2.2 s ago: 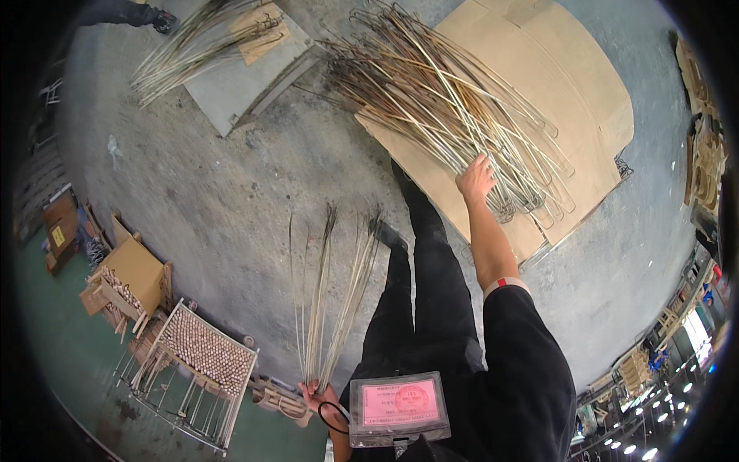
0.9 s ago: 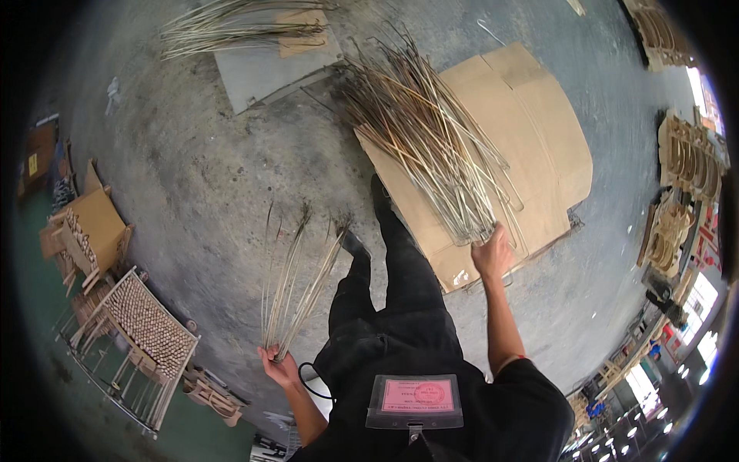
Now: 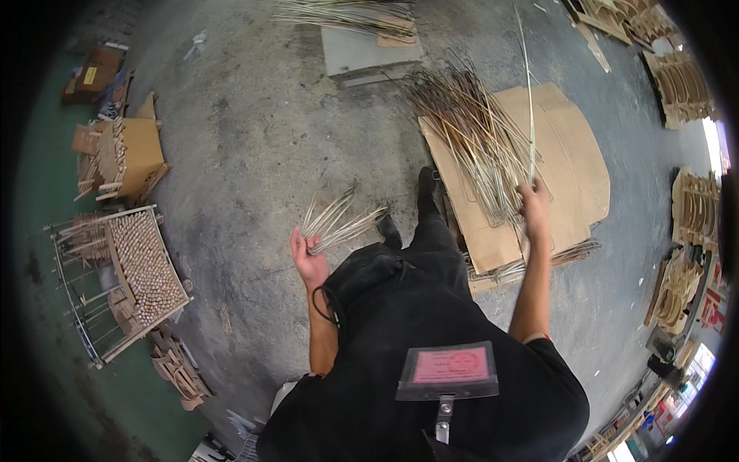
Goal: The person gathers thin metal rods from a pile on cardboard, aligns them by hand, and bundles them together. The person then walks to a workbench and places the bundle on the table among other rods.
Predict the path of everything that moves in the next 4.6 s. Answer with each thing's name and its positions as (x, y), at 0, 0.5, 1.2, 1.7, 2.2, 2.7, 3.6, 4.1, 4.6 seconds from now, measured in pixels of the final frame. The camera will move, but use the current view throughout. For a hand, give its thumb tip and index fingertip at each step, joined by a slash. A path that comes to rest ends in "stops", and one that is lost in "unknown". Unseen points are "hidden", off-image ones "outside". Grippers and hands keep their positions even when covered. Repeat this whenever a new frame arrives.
bundle of thin metal rods: (335, 223) (304, 235) (300, 245) (308, 222) (319, 213) (335, 202) (332, 205) (329, 218) (330, 215)
U-shaped metal rod: (530, 104) (399, 210) (296, 215) hidden hidden hidden hidden hidden hidden
U-shaped metal rod: hidden hidden hidden hidden hidden hidden (490, 148) (504, 183) (498, 170)
left hand: (298, 239)/(297, 228) (278, 231)/(272, 216) (273, 240)/(272, 230) (274, 241)/(271, 229) (275, 240)/(271, 233) (275, 244)/(274, 239) (279, 245)/(279, 244) (266, 256)/(263, 254) (273, 247)/(265, 240)
right hand: (518, 188)/(532, 180) (428, 203)/(432, 181) (297, 222)/(292, 212) (269, 264)/(263, 247) (347, 178)/(338, 173) (492, 164)/(500, 164) (509, 209)/(510, 210) (520, 247)/(520, 248) (489, 207)/(512, 195)

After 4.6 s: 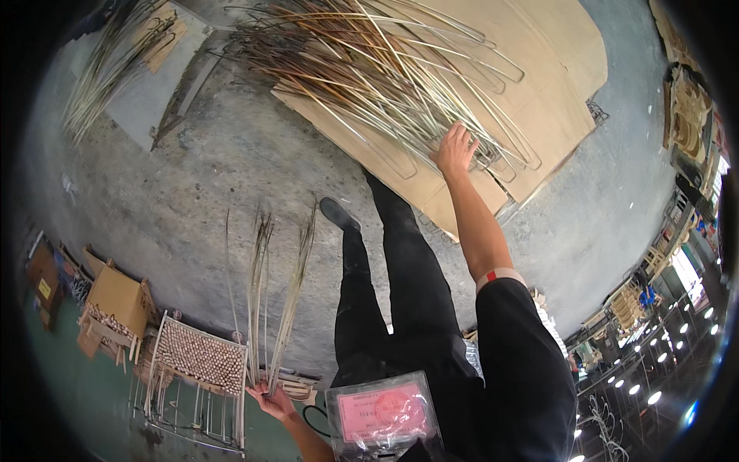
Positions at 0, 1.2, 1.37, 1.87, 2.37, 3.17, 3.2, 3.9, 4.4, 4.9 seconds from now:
bundle of thin metal rods: (268, 300) (270, 308) (267, 314) (271, 337) (272, 352) (280, 359) (278, 362) (273, 371) (265, 364) (267, 315)
U-shaped metal rod: (421, 92) (434, 112) (432, 143) (479, 234) (451, 273) (436, 316) (421, 320) (271, 375) (257, 330) hidden
left hand: (256, 389)/(247, 382) (261, 393)/(255, 387) (259, 388)/(254, 383) (253, 374)/(249, 369) (258, 373)/(252, 367) (263, 370)/(255, 364) (263, 371)/(256, 365) (263, 378)/(257, 371) (266, 383)/(259, 373) (269, 391)/(262, 385)
right hand: (434, 155)/(461, 121) (483, 213)/(498, 200) (481, 277)/(494, 267) (478, 321)/(492, 317) (458, 338)/(472, 332) (511, 355)/(520, 342) (497, 357)/(505, 342) (265, 381)/(250, 366) (250, 346)/(251, 333) (319, 166)/(326, 156)

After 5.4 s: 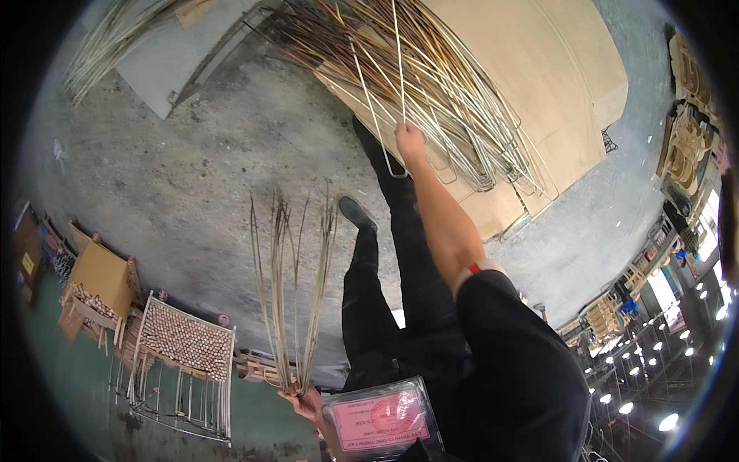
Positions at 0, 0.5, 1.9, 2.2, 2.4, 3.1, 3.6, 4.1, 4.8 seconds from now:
bundle of thin metal rods: (291, 295) (290, 316) (288, 315) (284, 305) (287, 319) (302, 358) (293, 366) (293, 339) (297, 289)
U-shaped metal rod: (379, 75) (369, 107) (508, 41) (500, 93) (524, 117) (364, 242) (311, 310) hidden hidden
left hand: (290, 397)/(278, 388) (288, 386)/(282, 383) (287, 385)/(280, 379) (289, 378)/(281, 371) (288, 374)/(281, 369) (295, 368)/(290, 362) (291, 385)/(291, 373) (290, 378)/(281, 366) (291, 395)/(289, 393)
right hand: (399, 124)/(399, 130) (420, 208)/(421, 209) (654, 81)/(659, 78) (613, 165)/(599, 161) (682, 232)/(657, 227) outside/(501, 451) (319, 366)/(323, 353) (312, 333)/(307, 318) (415, 126)/(423, 108)

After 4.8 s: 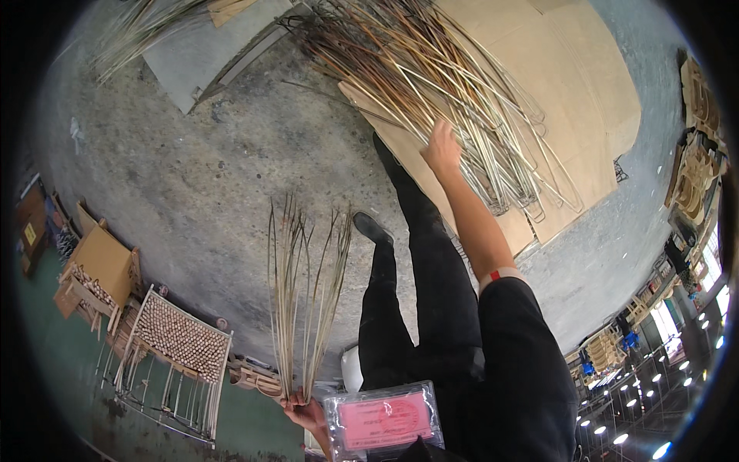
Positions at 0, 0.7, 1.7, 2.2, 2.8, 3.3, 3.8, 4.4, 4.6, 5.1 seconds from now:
bundle of thin metal rods: (303, 300) (299, 327) (308, 361) (320, 335) (313, 273) (312, 275) (317, 273) (311, 299) (313, 329) (322, 358)
U-shaped metal rod: (398, 92) (382, 119) (327, 350) (307, 326) hidden hidden hidden hidden hidden hidden
U-shaped metal rod: hidden hidden hidden (525, 135) (478, 51) (495, 69) (490, 83) (508, 218) (452, 404) outside
left hand: (285, 405)/(284, 403) (287, 394)/(286, 394) (298, 380)/(291, 374) (299, 383)/(288, 364) (311, 401)/(294, 392) (311, 402)/(297, 393) (307, 398)/(295, 389) (299, 379)/(288, 372) (305, 374)/(294, 370) (312, 382)/(307, 378)
right hand: (434, 148)/(443, 130) (423, 191)/(438, 175) (327, 370)/(316, 345) (310, 394)/(281, 375) (497, 90)/(509, 72) (529, 114)/(531, 114) (517, 150)/(528, 136) (488, 315)/(507, 304) (448, 386)/(453, 370) (308, 382)/(312, 369)

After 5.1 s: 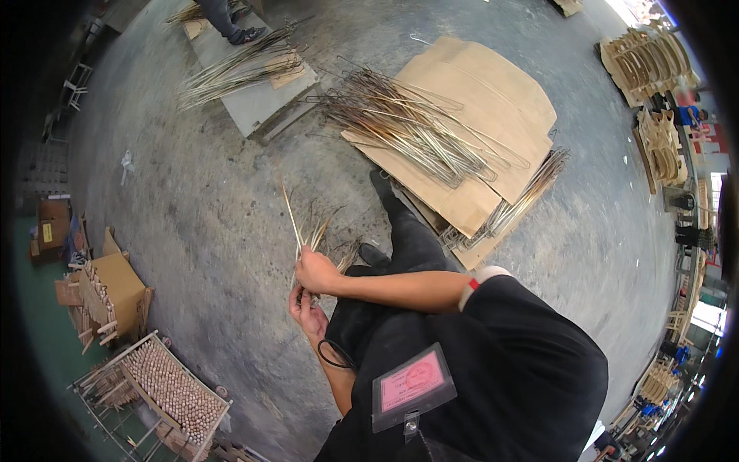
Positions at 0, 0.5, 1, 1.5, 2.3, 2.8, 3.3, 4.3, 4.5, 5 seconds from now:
bundle of thin metal rods: (318, 248) (312, 236) (317, 234) (318, 236) (308, 242) (309, 260) (326, 228) (319, 227) (320, 227) (317, 220)
U-shaped metal rod: hidden hidden (411, 121) (421, 113) (444, 147) (316, 219) (323, 221) hidden hidden hidden
U-shaped metal rod: hidden hidden hidden hidden hidden hidden hidden (398, 115) (400, 123) (415, 117)
left hand: (303, 292)/(299, 286) (294, 280)/(285, 277) (284, 300)/(275, 302) (286, 300)/(273, 294) (290, 286)/(282, 281) (294, 278)/(290, 274) (300, 273)/(290, 267) (292, 284)/(280, 283) (295, 283)/(282, 283) (300, 275)/(290, 273)
right hand: (300, 261)/(306, 258) (297, 261)/(306, 266) (421, 142)/(430, 135) (447, 127)/(457, 123) (457, 194)/(462, 191) (318, 234)/(319, 239) (293, 239)/(301, 241) (412, 126)/(414, 113) (406, 131)/(410, 120) (448, 152)/(456, 140)

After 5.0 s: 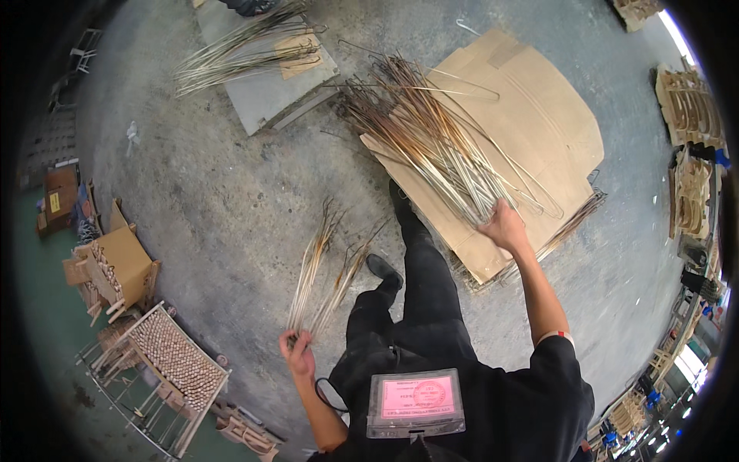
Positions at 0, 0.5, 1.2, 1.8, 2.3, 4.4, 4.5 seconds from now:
bundle of thin metal rods: (321, 277) (320, 322) (324, 277) (322, 282) (328, 277) (328, 317) (336, 309)
U-shaped metal rod: (450, 167) (345, 307) (312, 279) hidden hidden hidden hidden
U-shaped metal rod: (439, 81) (439, 81) (439, 81) (439, 81) (449, 91) (313, 295) (320, 301)
left hand: (301, 338)/(292, 333) (303, 335)/(300, 332) (303, 341)/(292, 337) (284, 369)/(273, 367) (289, 367)/(276, 362) (295, 350)/(286, 333) (294, 355)/(283, 337)
right hand: (479, 225)/(492, 210) (357, 323)/(363, 326) (301, 310)/(309, 312) (466, 107)/(468, 77) (472, 136)/(483, 122) (289, 321)/(286, 307) (287, 321)/(288, 307)

